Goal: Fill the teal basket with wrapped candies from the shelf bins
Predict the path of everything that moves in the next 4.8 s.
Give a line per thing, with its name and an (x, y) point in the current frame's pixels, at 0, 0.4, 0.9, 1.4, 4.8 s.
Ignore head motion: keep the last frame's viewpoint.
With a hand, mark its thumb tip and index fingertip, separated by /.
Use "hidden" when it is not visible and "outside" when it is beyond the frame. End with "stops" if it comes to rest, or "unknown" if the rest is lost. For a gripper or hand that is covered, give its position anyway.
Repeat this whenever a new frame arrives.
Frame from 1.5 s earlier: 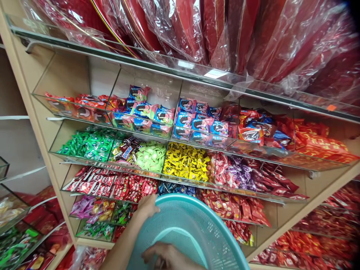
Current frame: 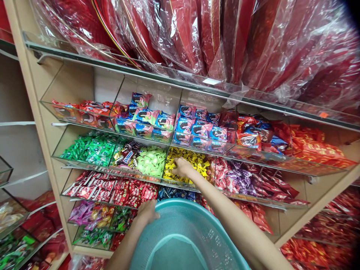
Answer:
right hand: (170, 174)/(173, 164) (173, 176)/(173, 165) (177, 168)/(176, 161) (182, 157)/(182, 153) unknown

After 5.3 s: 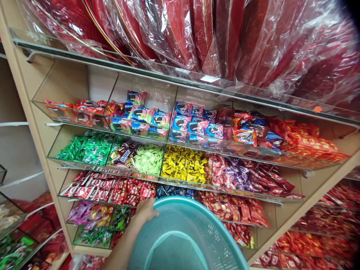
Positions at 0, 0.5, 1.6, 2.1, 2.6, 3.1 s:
handful of yellow wrapped candies: hidden hidden hidden hidden (179, 160) (188, 156)

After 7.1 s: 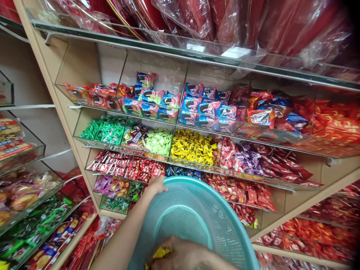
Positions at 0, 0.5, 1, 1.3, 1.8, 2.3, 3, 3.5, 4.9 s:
teal plastic basket: (192, 227) (191, 223) (192, 220) (189, 216) (189, 210) (190, 211) (189, 211) stops

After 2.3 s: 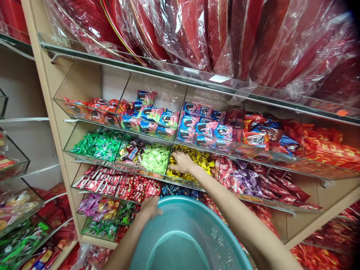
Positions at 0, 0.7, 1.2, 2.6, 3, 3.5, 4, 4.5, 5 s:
teal plastic basket: (187, 240) (187, 239) (187, 239) (186, 236) (186, 237) (186, 238) (187, 248) (189, 260) (190, 269)
handful of yellow wrapped candies: hidden hidden hidden hidden (179, 162) (184, 153) (178, 214) (171, 232) (163, 254)
right hand: (170, 166)/(171, 158) (169, 171)/(170, 161) (174, 169)/(172, 162) (173, 172)/(171, 162) (173, 165)/(175, 158) (181, 148)/(182, 149) (176, 197)/(170, 200) (170, 222)/(165, 222) (162, 249)/(157, 242)

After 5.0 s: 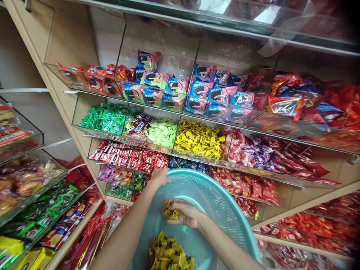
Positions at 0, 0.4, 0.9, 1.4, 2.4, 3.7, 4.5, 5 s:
handful of yellow wrapped candies: (171, 211) (166, 222) (165, 225) (166, 225) (165, 222) (161, 222) (159, 225) (159, 239)
right hand: (170, 208)/(166, 203) (165, 222)/(160, 215) (164, 219)/(159, 214) (162, 216)/(163, 221) (164, 211)/(161, 209) (160, 227)/(155, 214) (156, 230)/(154, 218) (156, 236)/(154, 225)

